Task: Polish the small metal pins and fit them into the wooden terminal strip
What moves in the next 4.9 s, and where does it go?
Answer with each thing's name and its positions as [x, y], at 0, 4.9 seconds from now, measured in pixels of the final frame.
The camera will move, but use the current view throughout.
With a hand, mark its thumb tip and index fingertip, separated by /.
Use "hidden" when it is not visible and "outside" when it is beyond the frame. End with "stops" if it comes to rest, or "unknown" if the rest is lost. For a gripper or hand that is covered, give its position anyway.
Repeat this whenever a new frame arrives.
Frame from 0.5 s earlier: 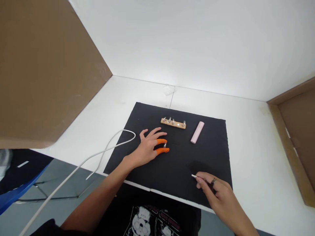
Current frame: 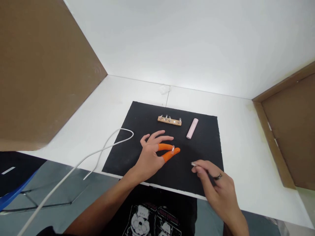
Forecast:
small metal pin with clear tip: [173, 149] [188, 175]
thin white polishing file: [194, 165] [193, 210]
left hand: [173, 151]/[173, 152] [193, 177]/[188, 175]
right hand: [197, 171]/[191, 170] [218, 202]/[208, 204]

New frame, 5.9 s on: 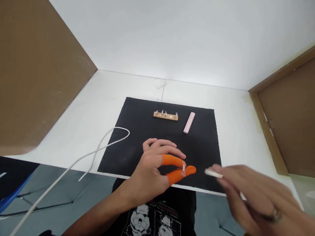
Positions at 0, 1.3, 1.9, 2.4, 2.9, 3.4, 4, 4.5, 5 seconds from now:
small metal pin with clear tip: [184, 170] [184, 172] [185, 170] [184, 168] [185, 168] [186, 170] [185, 171] [186, 174] [187, 176]
thin white polishing file: [216, 174] [214, 166] [178, 206] [184, 203] [201, 186] [210, 159] [200, 181] [186, 214] [200, 208]
right hand: [222, 187]/[213, 179] [213, 172]/[208, 173] [199, 192]/[189, 193] [209, 190]/[208, 173] [213, 179]/[203, 181] [216, 167]/[209, 168] [218, 182]/[207, 183] [214, 196]/[201, 199] [218, 188]/[206, 189]

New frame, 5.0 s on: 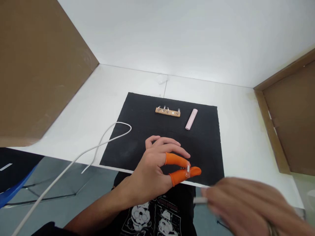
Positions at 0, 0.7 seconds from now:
thin white polishing file: [201, 201] [189, 204]
right hand: [220, 181]/[208, 182] [211, 194]/[199, 196]

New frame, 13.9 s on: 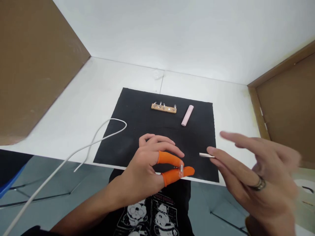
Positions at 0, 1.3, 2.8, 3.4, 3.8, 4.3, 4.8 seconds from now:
small metal pin with clear tip: [182, 170] [180, 170] [174, 108] stops
thin white polishing file: [209, 156] [203, 168] [190, 146] [185, 144] stops
left hand: [185, 168]/[180, 169] [183, 165]/[179, 169] [171, 111]/[171, 111] [171, 109]/[171, 111] [172, 108]/[170, 111] [170, 108]/[169, 112] [167, 108]/[168, 112]
right hand: [216, 162]/[208, 158] [210, 167]/[202, 169] [193, 147]/[189, 146] [189, 145]/[184, 143] stops

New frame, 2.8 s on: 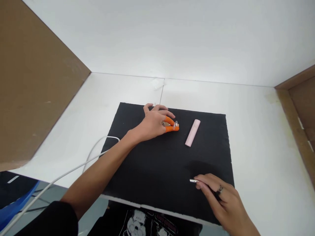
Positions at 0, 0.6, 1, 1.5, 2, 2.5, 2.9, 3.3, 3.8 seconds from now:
thin white polishing file: [195, 181] [190, 175] [189, 173] [189, 172] stops
left hand: [173, 128]/[172, 130] [173, 126]/[172, 128] [174, 124]/[172, 128] [171, 123]/[171, 128] [168, 124]/[169, 129] [168, 125]/[169, 128] [173, 122]/[172, 114] [173, 122]/[173, 113] [174, 124]/[174, 117]
right hand: [200, 183]/[194, 181] [195, 177]/[189, 174] [194, 176]/[188, 173] [193, 176]/[187, 170] [194, 173]/[189, 168] [194, 173]/[190, 169] [193, 172]/[189, 168] [191, 174]/[189, 168] [189, 175]/[190, 168]

